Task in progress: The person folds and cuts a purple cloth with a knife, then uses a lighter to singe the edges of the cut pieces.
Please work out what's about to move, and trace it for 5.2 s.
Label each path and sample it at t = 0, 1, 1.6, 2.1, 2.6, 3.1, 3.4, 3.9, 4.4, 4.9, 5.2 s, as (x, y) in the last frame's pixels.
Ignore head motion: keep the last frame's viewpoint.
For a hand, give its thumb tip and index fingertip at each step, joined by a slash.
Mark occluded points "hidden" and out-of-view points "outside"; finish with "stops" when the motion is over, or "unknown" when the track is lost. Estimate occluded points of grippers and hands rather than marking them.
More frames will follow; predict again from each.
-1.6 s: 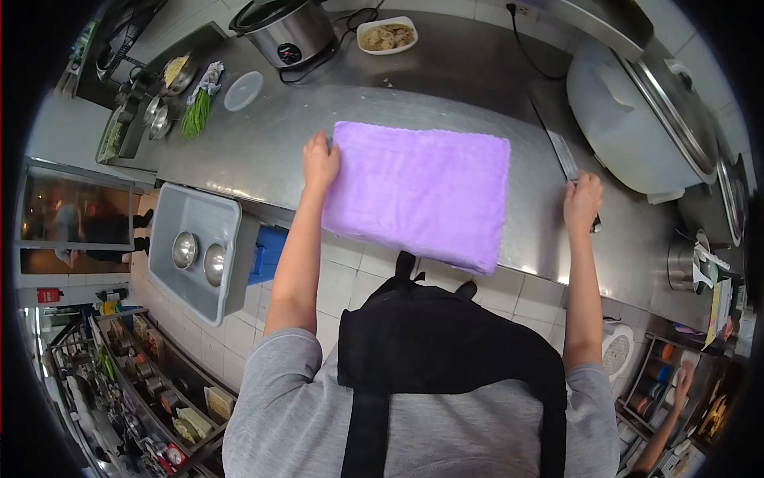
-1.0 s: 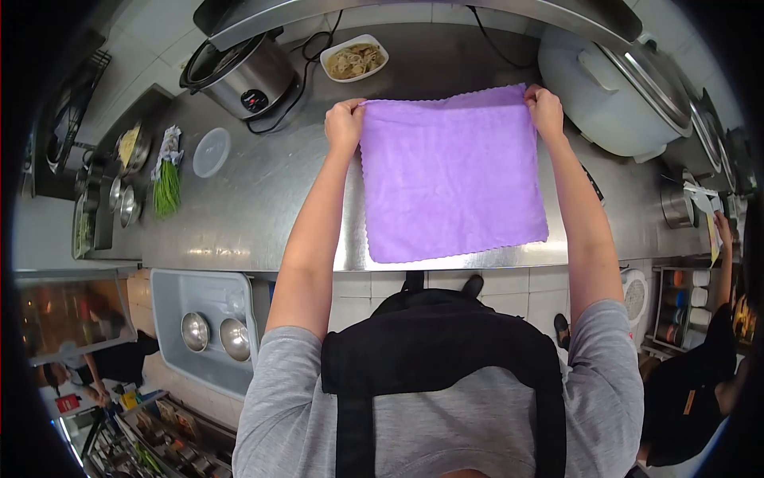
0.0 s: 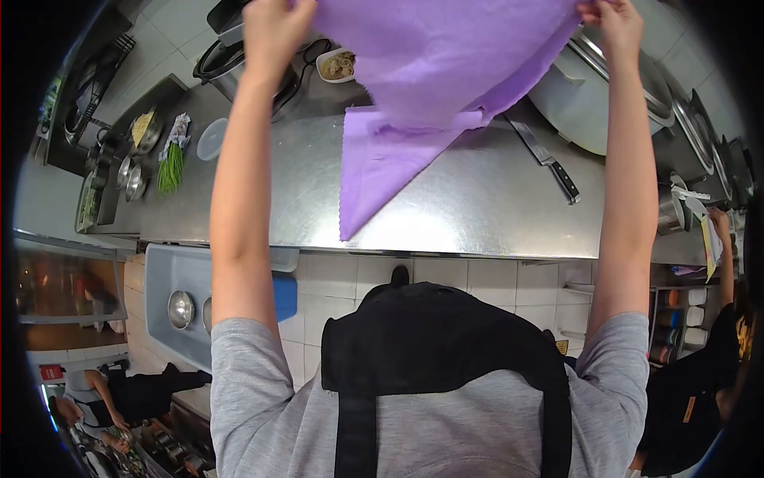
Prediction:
purple cloth: (444, 50) (488, 236) (483, 223) (510, 218) (541, 207) (537, 126) (482, 141) (457, 162) (458, 161) (456, 165) (455, 171)
left hand: (303, 0)/outside (391, 254)/(395, 250) (410, 175)/(405, 179) (545, 181)/(549, 158) (575, 155)/(574, 142) (443, 97)/(448, 90) (398, 109)/(406, 98) (394, 119)/(390, 120) (398, 109)/(388, 113) (390, 103)/(383, 112) (386, 114)/(377, 123)
right hand: outside (583, 274)/(583, 270) (555, 200)/(560, 203) (555, 184)/(561, 173) (593, 166)/(594, 148) (632, 120)/(632, 114) (517, 215)/(515, 201) (467, 233)/(474, 224) (472, 233)/(475, 229) (479, 235)/(482, 235) (491, 215)/(494, 212)

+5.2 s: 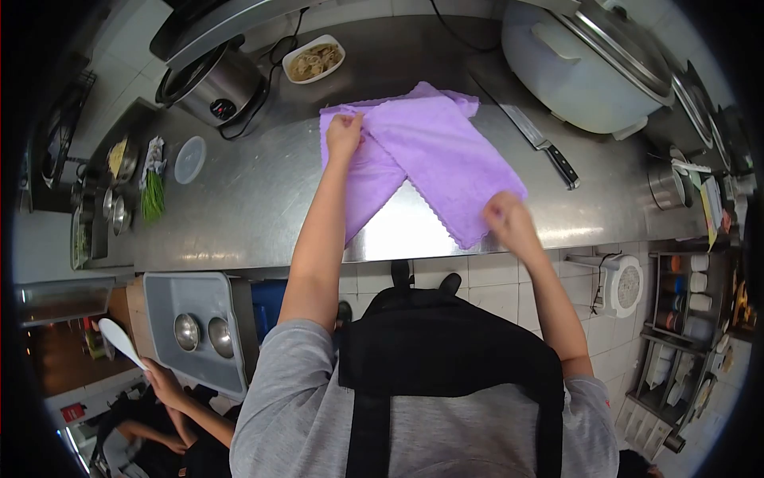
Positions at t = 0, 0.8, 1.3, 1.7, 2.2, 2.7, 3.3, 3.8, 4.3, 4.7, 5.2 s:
purple cloth: (444, 165) (531, 189) (507, 195) (492, 194) (489, 183) (494, 174) (486, 182) (494, 180) (496, 193) (482, 188) (481, 186)
purple cloth: (371, 173) (371, 173) (371, 173) (376, 153) (368, 128) (364, 137) stops
left hand: (363, 113)/(355, 123) (510, 84)/(513, 79) (473, 135)/(457, 110) (422, 147)/(416, 122) (417, 131)/(410, 127) (475, 215)/(463, 195) (457, 243)/(445, 247) (467, 217)/(453, 223) (462, 217)/(454, 208) (467, 227)/(443, 195) (444, 195)/(435, 202)
right hand: (487, 215)/(490, 211) (554, 276)/(558, 262) (532, 269)/(531, 269) (511, 163)/(514, 147) (508, 125)/(510, 110) (477, 122)/(472, 110) (448, 149)/(443, 118) (540, 247)/(543, 240) (534, 241)/(533, 236) (480, 175)/(496, 143) (469, 172)/(482, 142)

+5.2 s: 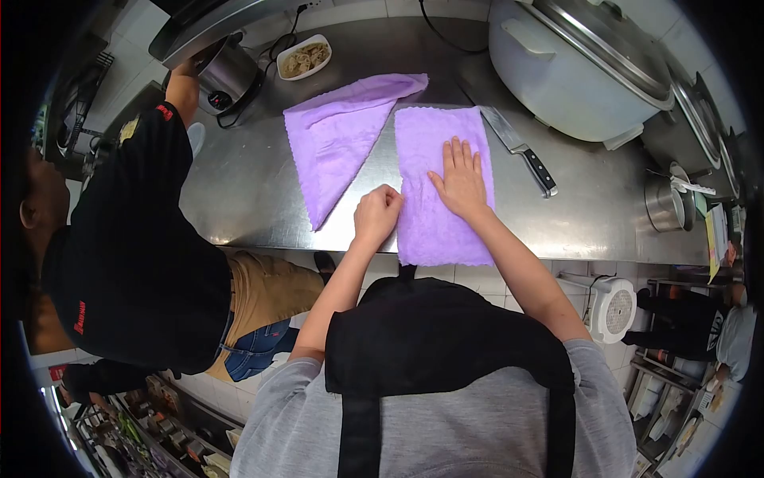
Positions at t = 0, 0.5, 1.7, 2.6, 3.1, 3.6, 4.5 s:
black-handled chef's knife: (512, 140) (512, 140) (549, 259) (477, 315) (478, 322) (477, 319) (473, 294)
left hand: (400, 192)/(392, 198) (417, 181)/(403, 178) (480, 244)/(477, 232) (478, 245)/(474, 242) (464, 240)/(460, 234) (465, 231)/(461, 227) (466, 244)/(463, 239)
right hand: (432, 172)/(449, 142) (430, 172)/(451, 142) (529, 331)/(537, 324) (462, 385)/(474, 372) (456, 390)/(471, 380) (455, 386)/(469, 376) (450, 356)/(462, 345)

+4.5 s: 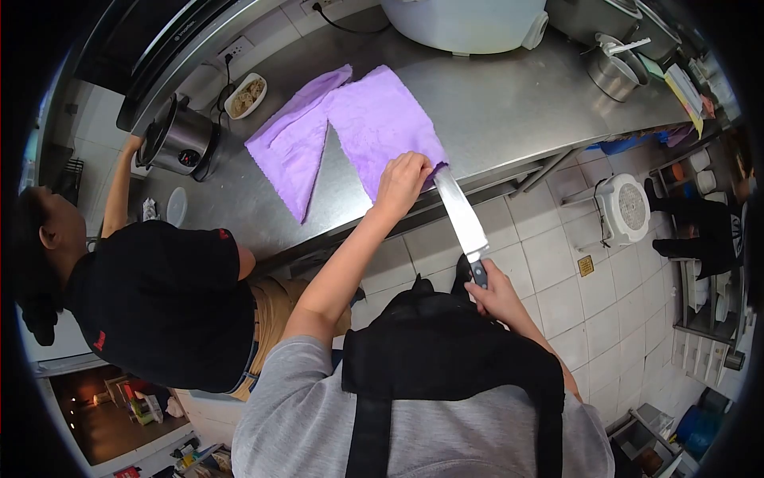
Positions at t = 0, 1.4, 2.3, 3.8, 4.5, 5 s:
purple cloth: (384, 129) (385, 131) (383, 130) (387, 136) (388, 147) (390, 140)
black-handled chef's knife: (462, 217) (464, 215) (457, 212) (452, 221) (457, 225) (455, 198)
left hand: (429, 169)/(424, 166) (423, 172)/(422, 166) (435, 173)/(437, 167) (393, 193)/(395, 186) (407, 211)/(408, 205) (403, 205)/(406, 198)
right hand: (467, 285)/(475, 272) (469, 283)/(476, 273) (458, 267)/(463, 254) (454, 273)/(461, 257) (451, 273)/(459, 263) (446, 224)/(453, 210)

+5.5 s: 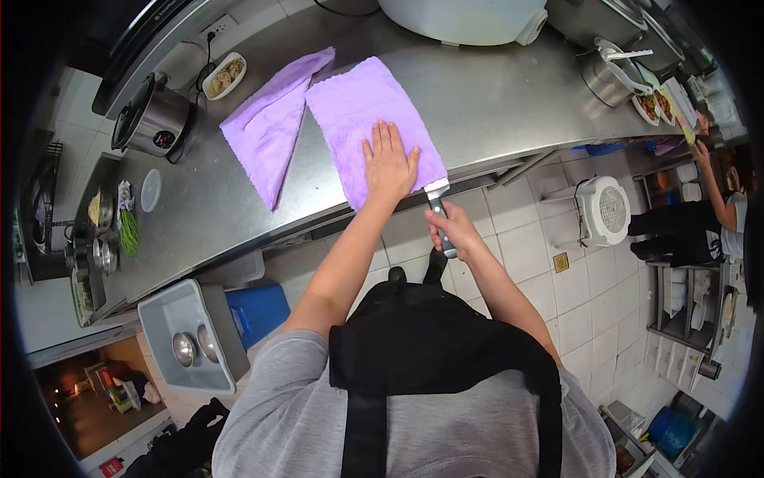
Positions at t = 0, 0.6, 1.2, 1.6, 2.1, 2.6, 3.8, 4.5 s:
black-handled chef's knife: (437, 195) (469, 217) (462, 207) (443, 186) (459, 214) (439, 194) (470, 203) (456, 195)
left hand: (416, 148)/(388, 124) (424, 152)/(387, 122) (431, 157)/(388, 122) (431, 155)/(386, 122) (417, 198)/(420, 155) (407, 179)/(412, 155) (400, 178)/(412, 155) (407, 184)/(411, 160)
right hand: (426, 210)/(431, 217) (488, 270)/(491, 275) (475, 260)/(478, 263) (449, 224)/(455, 230) (467, 263)/(468, 267) (436, 234)/(442, 239) (486, 246)/(492, 251) (460, 233)/(465, 238)

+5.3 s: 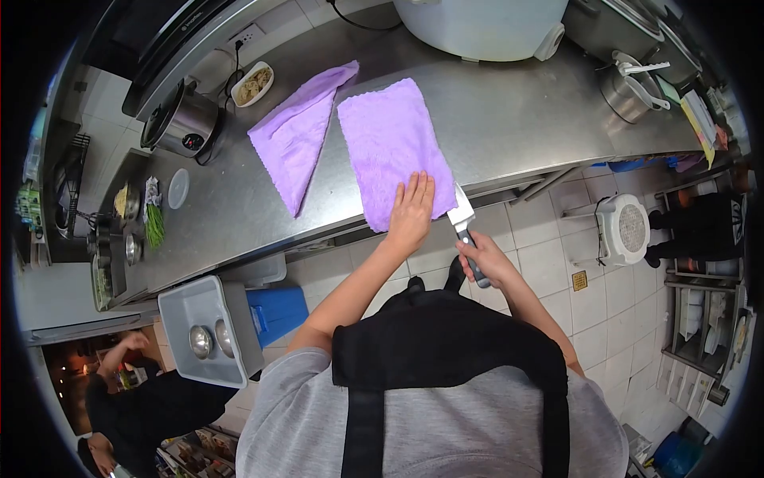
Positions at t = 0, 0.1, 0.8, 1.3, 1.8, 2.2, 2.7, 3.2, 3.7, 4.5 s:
black-handled chef's knife: (461, 212) (457, 204) (461, 194) (483, 194) (455, 178) (446, 171) (468, 160) (450, 159) (448, 149) (454, 188)
left hand: (423, 209)/(429, 177) (425, 207)/(428, 177) (428, 148)/(401, 128) (432, 152)/(401, 129) unknown
right hand: (457, 243)/(461, 247) (449, 230)/(454, 234) (455, 214)/(460, 222) (501, 238)/(506, 244) (449, 196)/(450, 205) (436, 182)/(435, 192) (483, 184)/(484, 194) (448, 176)/(448, 187) (447, 164)/(450, 173) (447, 212)/(449, 221)

